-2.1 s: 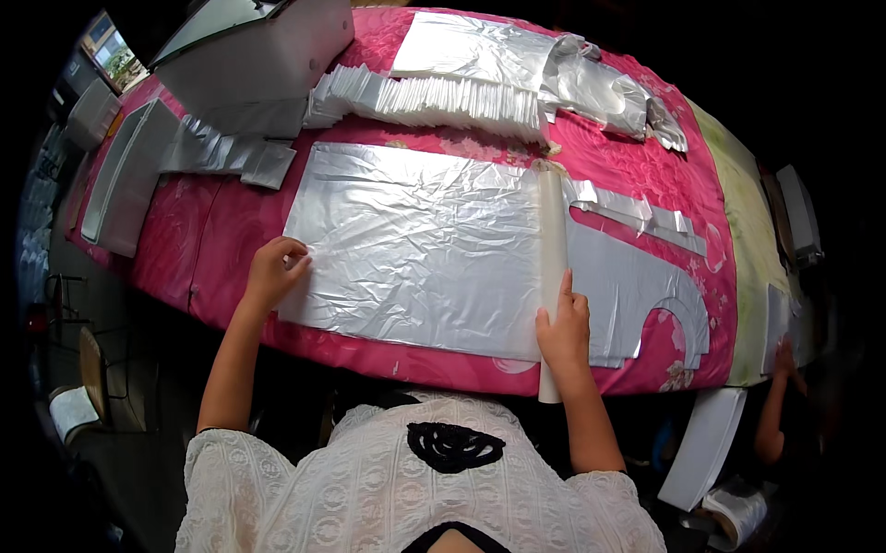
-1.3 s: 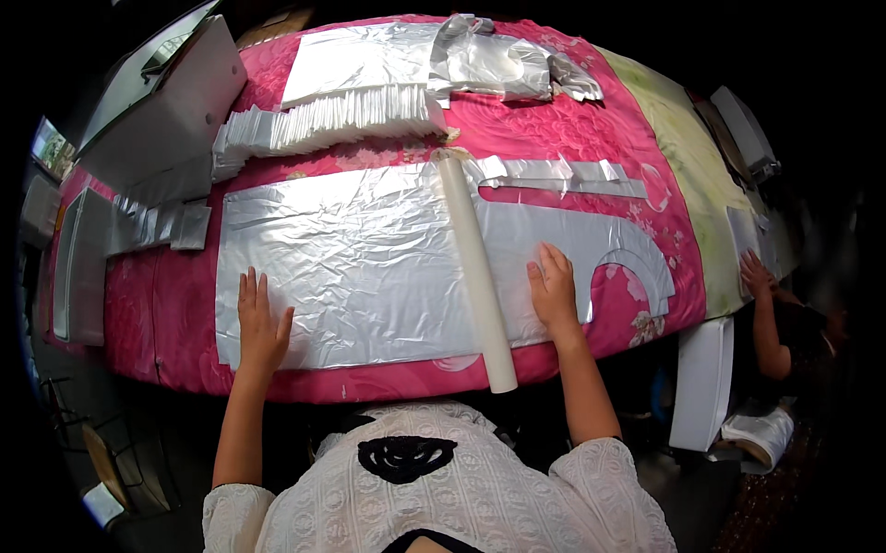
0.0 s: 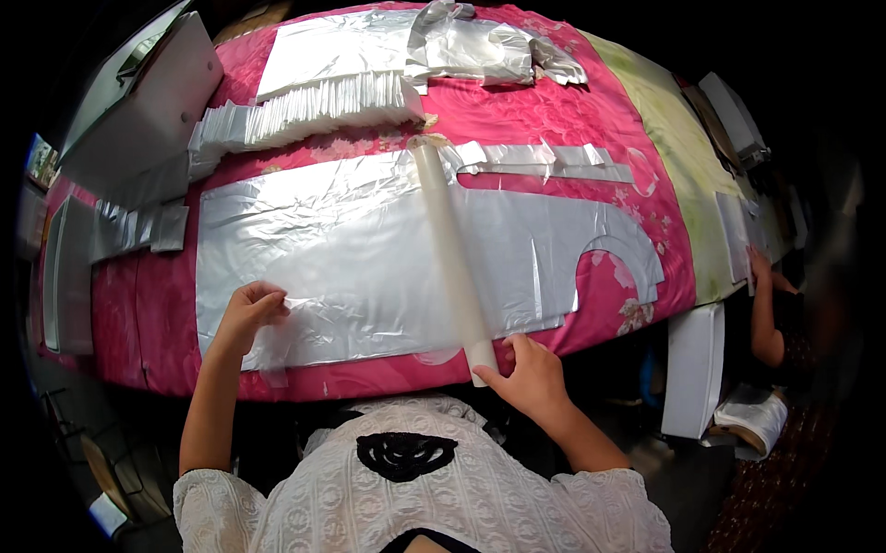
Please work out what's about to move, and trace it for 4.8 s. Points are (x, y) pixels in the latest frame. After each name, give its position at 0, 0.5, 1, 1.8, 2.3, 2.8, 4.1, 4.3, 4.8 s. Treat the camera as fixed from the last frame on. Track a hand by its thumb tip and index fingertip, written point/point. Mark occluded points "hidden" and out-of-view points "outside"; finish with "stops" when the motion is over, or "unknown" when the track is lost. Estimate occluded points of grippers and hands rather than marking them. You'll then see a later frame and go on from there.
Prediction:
white plastic tube: (455, 260) (460, 265) (457, 270) (231, 296) (234, 303) (321, 274) (331, 353) (326, 373) (362, 371)
thin translucent plastic apron: (339, 265) (336, 264) (332, 263) (246, 278) (256, 272) (332, 242) (344, 331) (382, 279) (415, 254)
left hand: (280, 292)/(282, 296) (277, 281)/(271, 256) (452, 315)/(437, 262) (244, 392)/(226, 371) (248, 430)/(275, 395) (327, 413)/(330, 381) (318, 428)/(316, 416) (309, 441)/(309, 425) (299, 414)/(302, 375)
right hand: (481, 366)/(505, 350) (465, 384)/(482, 382) (479, 357)/(497, 343) (242, 326)/(226, 292) (207, 288)/(236, 255) (291, 246)/(310, 232) (368, 227)/(378, 238) (430, 180)/(435, 191) (453, 160)/(460, 172)

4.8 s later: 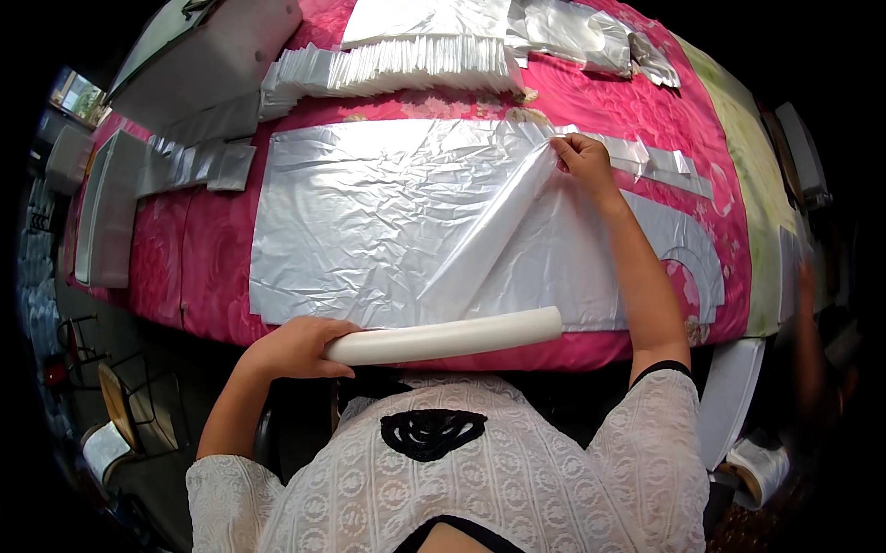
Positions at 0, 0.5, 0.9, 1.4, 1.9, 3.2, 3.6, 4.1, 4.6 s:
white plastic tube: (426, 343) (476, 265) (472, 268) (570, 225) (480, 172) stops
thin translucent plastic apron: (494, 228) (481, 228) (481, 231) (478, 251) (472, 256) (471, 231) (476, 234) (473, 232) (472, 285)
left hand: (351, 379)/(360, 337) (457, 363)/(473, 296) (464, 375)/(476, 311) (460, 365)/(479, 316) (464, 366)/(486, 335) (445, 269)/(435, 222) (482, 310)/(469, 250) (453, 279)/(458, 270) (448, 323)/(467, 287)
right hand: (551, 141)/(555, 154) (512, 149)/(514, 156) (473, 284)/(458, 249) (575, 246)/(571, 206) (488, 182)/(463, 150) (485, 259)/(486, 271) (489, 262)/(501, 240) (502, 255)/(483, 232) (494, 298)/(479, 289)

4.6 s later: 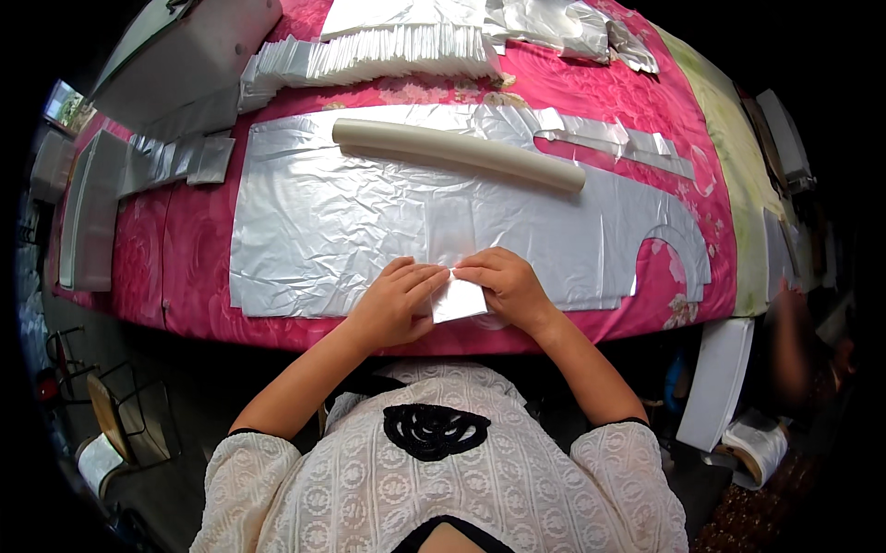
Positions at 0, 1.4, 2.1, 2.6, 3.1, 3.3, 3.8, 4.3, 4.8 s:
thin translucent plastic apron: (454, 270) (453, 229) (426, 252) (390, 326) (406, 351) (456, 208) (500, 66) stops
left hand: (431, 308)/(449, 269) (476, 273)/(446, 197) (417, 295)/(424, 278) (388, 343)/(406, 352) (393, 357)/(389, 347) (395, 344)/(392, 323) (402, 345)/(404, 326) (407, 350)/(413, 332) (402, 350)/(406, 333)
right hand: (476, 281)/(461, 272) (459, 238)/(472, 251) (434, 232)/(435, 193) (367, 346)/(380, 285) (413, 332)/(421, 326) (470, 211)/(470, 201) (499, 71)/(519, 72) (509, 85)/(517, 62) (510, 74)/(508, 68)

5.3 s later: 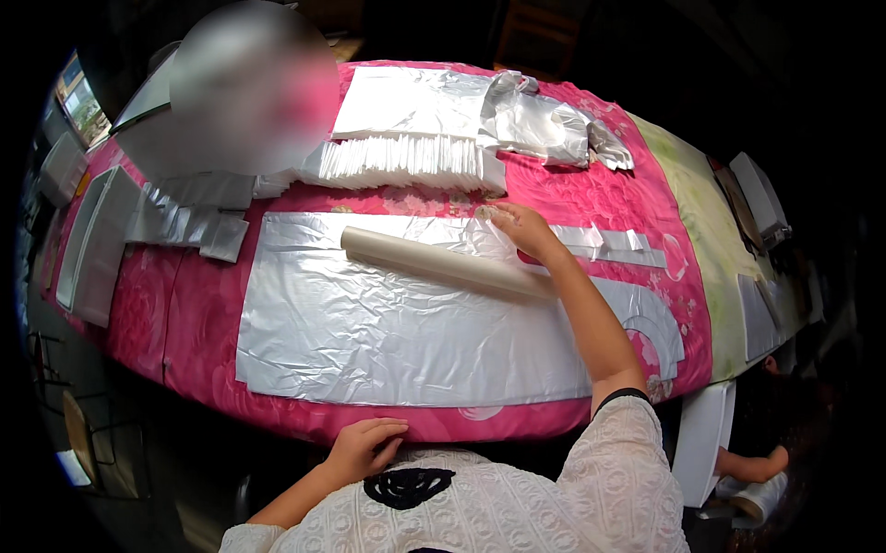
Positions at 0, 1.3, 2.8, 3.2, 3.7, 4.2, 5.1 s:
white plastic tube: (450, 265) (490, 340) (496, 348) (507, 355) (507, 348) stops
thin translucent plastic apron: (422, 321) (457, 306) (384, 309) (399, 317) (398, 307) (394, 306) (383, 314)
left hand: (399, 441)/(405, 428) (501, 397)/(505, 350) (280, 296)/(286, 279) (488, 342)/(492, 302) (485, 348)/(486, 309) unknown
right hand: (493, 224)/(498, 207) (647, 313)/(652, 301) (495, 435)/(512, 436) (504, 445)/(515, 445) (499, 272)/(505, 289) (656, 192)/(645, 182) (523, 380)/(520, 338)

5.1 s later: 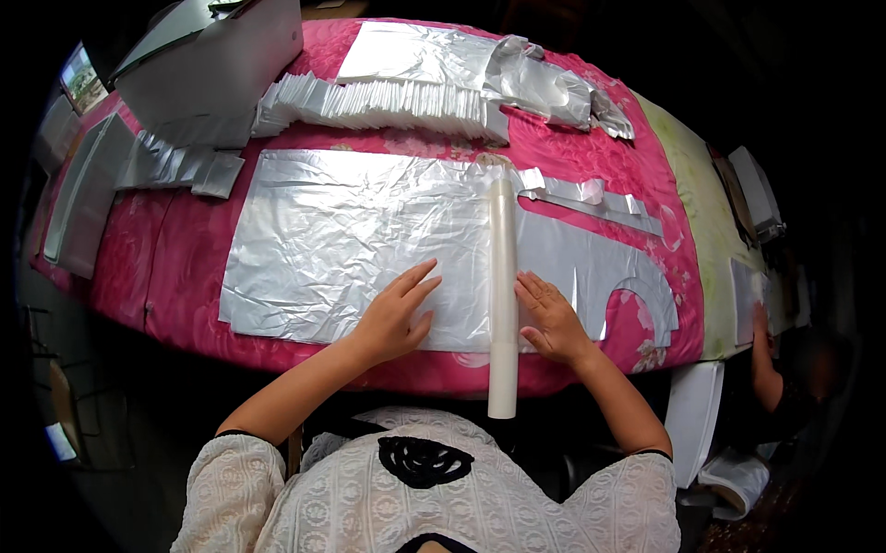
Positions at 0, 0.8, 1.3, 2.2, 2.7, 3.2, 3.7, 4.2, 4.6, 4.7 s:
white plastic tube: (504, 293) (261, 254) (321, 269) (398, 334) (384, 347) (355, 411) (433, 296) (436, 291) (561, 238) (556, 238)
thin translucent plastic apron: (377, 252) (271, 236) (337, 227) (416, 306) (401, 320) (498, 256) (435, 273) (441, 262) (435, 277) (435, 276)
left hand: (427, 314)/(439, 279) (266, 361)/(242, 337) (302, 386)/(349, 368) (363, 384)/(363, 396) (353, 399)/(356, 404) (300, 455)/(310, 443) (407, 353)/(427, 319) (430, 407)/(440, 342) (427, 404)/(443, 339) (420, 392)/(438, 331)
right hand: (519, 328)/(516, 285) (241, 307)/(233, 279) (314, 213)/(314, 203) (493, 205)/(492, 199) (455, 237)/(462, 247) (570, 194)/(569, 204) (468, 191)/(472, 201) (446, 272)/(444, 245) (553, 255)/(564, 224) (557, 257)/(567, 225)

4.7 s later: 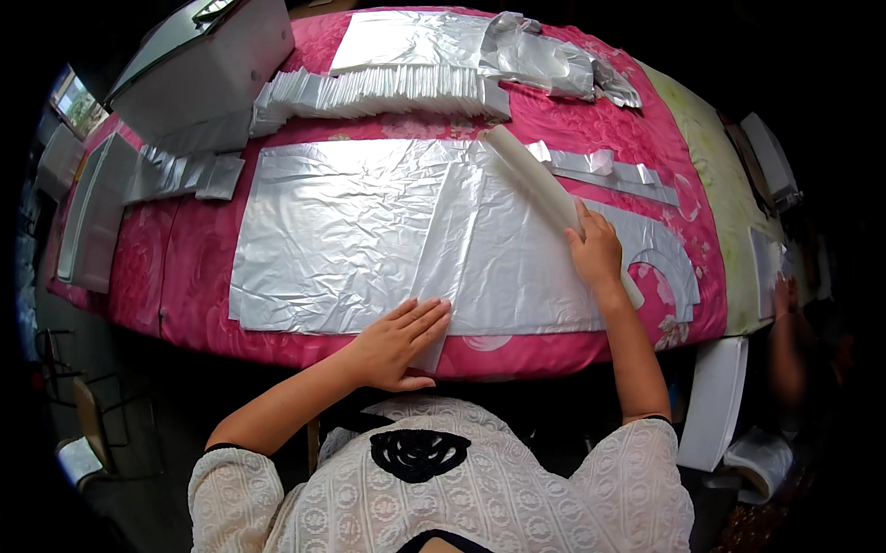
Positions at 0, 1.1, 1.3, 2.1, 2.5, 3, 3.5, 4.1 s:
white plastic tube: (568, 213) (453, 180) stops
thin translucent plastic apron: (443, 260) (439, 299) (439, 298) (441, 249) (441, 249) (447, 302) (446, 268) (448, 273)
left hand: (434, 380)/(449, 316) (417, 374)/(448, 350) (417, 348)/(438, 309) (445, 315)/(438, 265) (426, 293)/(438, 258) (422, 335)/(440, 308) (425, 269)/(398, 233) (471, 313)/(444, 241)
right hand: (570, 232)/(578, 198) (458, 331)/(435, 311) (459, 318)/(445, 304) (457, 283)/(460, 249) (467, 269)/(450, 244) (468, 315)/(458, 306) (458, 272)/(467, 285) (459, 292)/(477, 289)

